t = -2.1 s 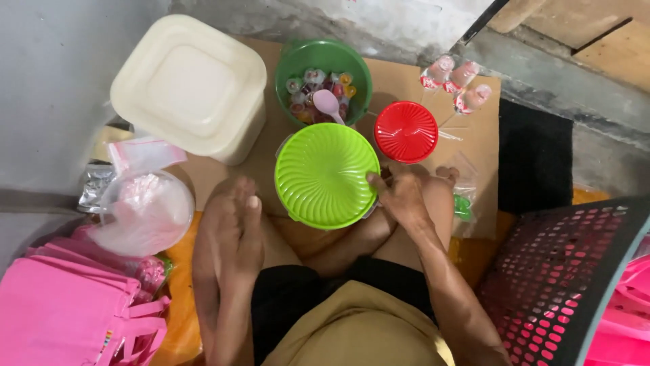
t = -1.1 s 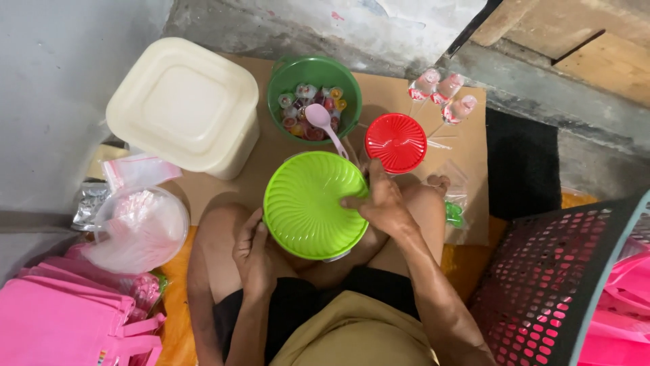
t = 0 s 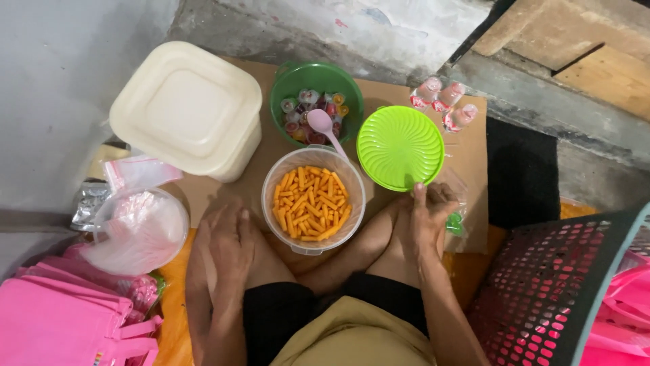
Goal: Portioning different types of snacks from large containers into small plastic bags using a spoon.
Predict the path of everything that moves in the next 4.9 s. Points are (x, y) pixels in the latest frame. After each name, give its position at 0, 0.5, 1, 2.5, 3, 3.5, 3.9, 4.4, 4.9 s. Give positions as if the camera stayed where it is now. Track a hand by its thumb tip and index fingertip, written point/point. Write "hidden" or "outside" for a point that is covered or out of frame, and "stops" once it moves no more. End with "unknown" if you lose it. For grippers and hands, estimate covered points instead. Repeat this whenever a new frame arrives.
small clear plastic bag: hidden hidden hidden (115, 219) (231, 200) (316, 221) (277, 225) (278, 225) (268, 238)
left hand: (245, 210)/(239, 201) (267, 278)/(236, 246) (178, 284)/(155, 284) (124, 222)/(121, 221) (243, 225)/(237, 232) (316, 232)/(290, 229) (270, 221)/(251, 227) (270, 233)/(253, 230) (238, 244)/(258, 226)
right hand: (414, 181)/(438, 184) (413, 204)/(432, 200) (406, 201)/(424, 201) (405, 200)/(420, 199) (334, 246)/(333, 240) (327, 236)/(326, 241) (341, 177)/(343, 174) (293, 221)/(297, 198) (308, 224)/(319, 203)

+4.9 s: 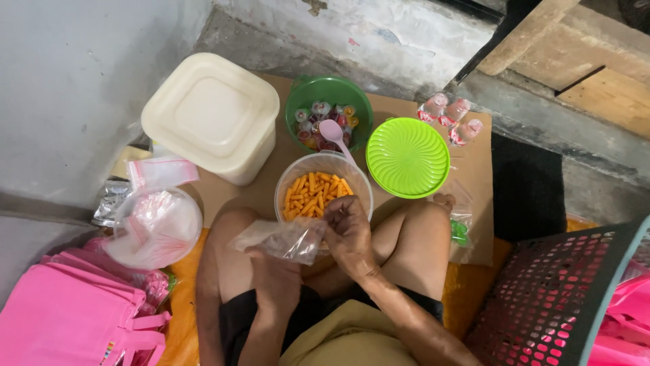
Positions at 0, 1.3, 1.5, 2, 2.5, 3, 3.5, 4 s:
pink plastic spoon: (334, 134) (334, 134) (333, 136) (331, 107) (334, 180) (329, 181) (328, 181) (321, 183)
small clear plastic bag: (281, 240) (265, 235) stops
left hand: (253, 245)/(271, 229) (250, 209)/(262, 208) (256, 208)/(267, 204) (246, 208)/(260, 200) (250, 208)/(262, 202) (249, 210)/(261, 205) stops
right hand: (319, 228)/(331, 209) (306, 191)/(314, 193) (336, 139)/(338, 135) (342, 137)/(344, 117) (344, 200)/(342, 190) (341, 198)/(341, 196) (339, 192)/(340, 191) (333, 203)/(332, 185)

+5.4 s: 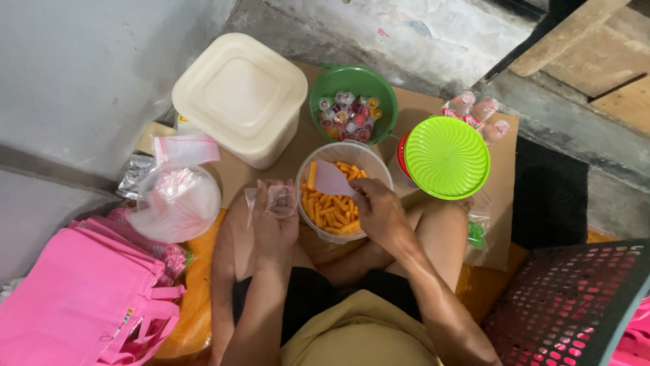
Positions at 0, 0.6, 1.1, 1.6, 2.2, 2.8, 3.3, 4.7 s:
pink plastic spoon: (334, 181) (311, 213) (342, 188) (330, 204) (333, 208) (308, 212) (342, 207) (332, 211)
small clear plastic bag: (273, 201) (279, 212) (275, 212) stops
left hand: (259, 181)/(265, 181) (275, 192)/(280, 187) (261, 195)/(268, 191) (266, 198)/(272, 191) stops
right hand: (354, 197)/(349, 184) (340, 229)/(337, 221) (365, 197)/(360, 188) (348, 205)/(344, 201) (357, 209)/(351, 207) (326, 214)/(335, 203) (362, 208)/(362, 206) (353, 214)/(349, 212)

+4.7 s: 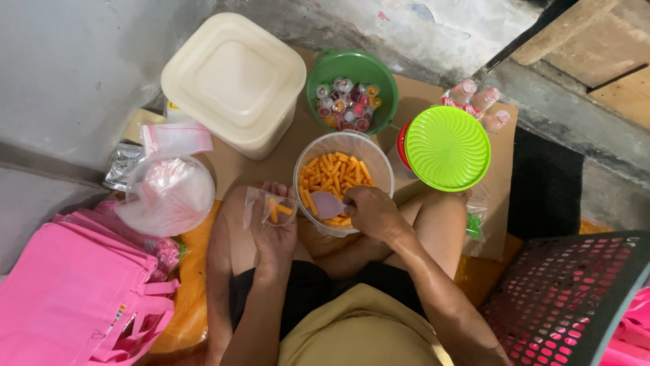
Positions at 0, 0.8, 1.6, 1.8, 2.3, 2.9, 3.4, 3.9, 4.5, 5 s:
pink plastic spoon: (330, 205) (316, 222) (325, 184) (321, 187) (326, 193) (308, 211) (326, 192) (321, 195) (326, 199) (303, 210)
right hand: (351, 208)/(347, 205) (338, 214)/(337, 215) (343, 188)/(345, 185) (337, 190)/(337, 188) (350, 201)/(346, 195) (323, 203)/(334, 207) (343, 200)/(345, 194) (342, 209)/(342, 200) (348, 207)/(346, 203) (321, 204)/(330, 209)

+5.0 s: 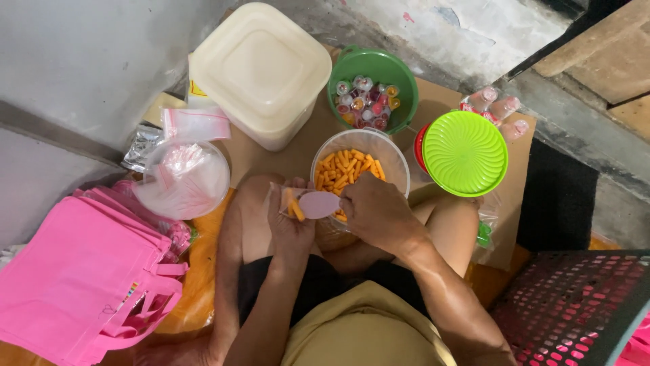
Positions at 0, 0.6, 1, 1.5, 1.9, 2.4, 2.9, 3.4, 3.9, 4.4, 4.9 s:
pink plastic spoon: (323, 204) (349, 184) (321, 188) (359, 163) (356, 173) (335, 186) (374, 173) (407, 212) (373, 172) (352, 180) (342, 191)
small clear plastic bag: (290, 202) (303, 205) (320, 212) (343, 200) (347, 210) (321, 216) (286, 201) (294, 200) (292, 191) stops
left hand: (270, 182)/(285, 184) (279, 184)/(297, 187) (289, 192)/(307, 185) (283, 196)/(306, 196) (319, 193)/(317, 188) (288, 192)/(316, 181) (255, 181)/(275, 184) (272, 180)/(288, 185) (270, 176)/(287, 179) stops
right hand: (342, 200)/(350, 206) (356, 207)/(370, 191) (342, 210)/(341, 198) (380, 192)/(376, 181) (378, 196)/(381, 179) (347, 209)/(350, 204) (386, 183)/(387, 176) (373, 194)/(379, 190) (396, 187)/(390, 177) (369, 188)/(366, 181) (360, 197)/(358, 194)

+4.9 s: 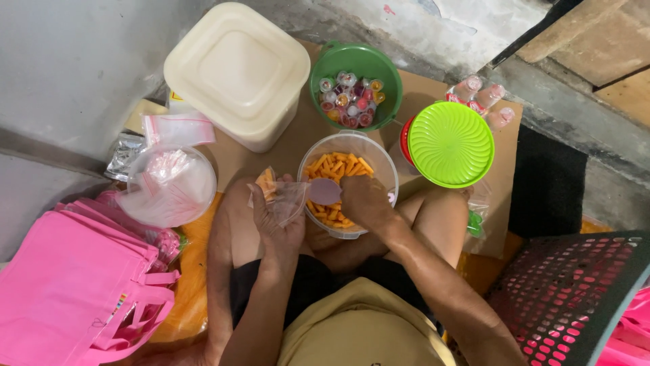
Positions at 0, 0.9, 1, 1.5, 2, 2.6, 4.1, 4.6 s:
pink plastic spoon: (328, 191) (330, 199) (333, 201) (320, 207) (339, 195) (334, 196) (351, 176) (339, 188)
right hand: (347, 196)/(345, 193) (348, 206)/(347, 201) (354, 207)/(351, 203) (338, 210)/(345, 210) (348, 200)/(357, 198) (353, 196)/(350, 194) (371, 180)/(366, 177) (357, 189)/(350, 185)

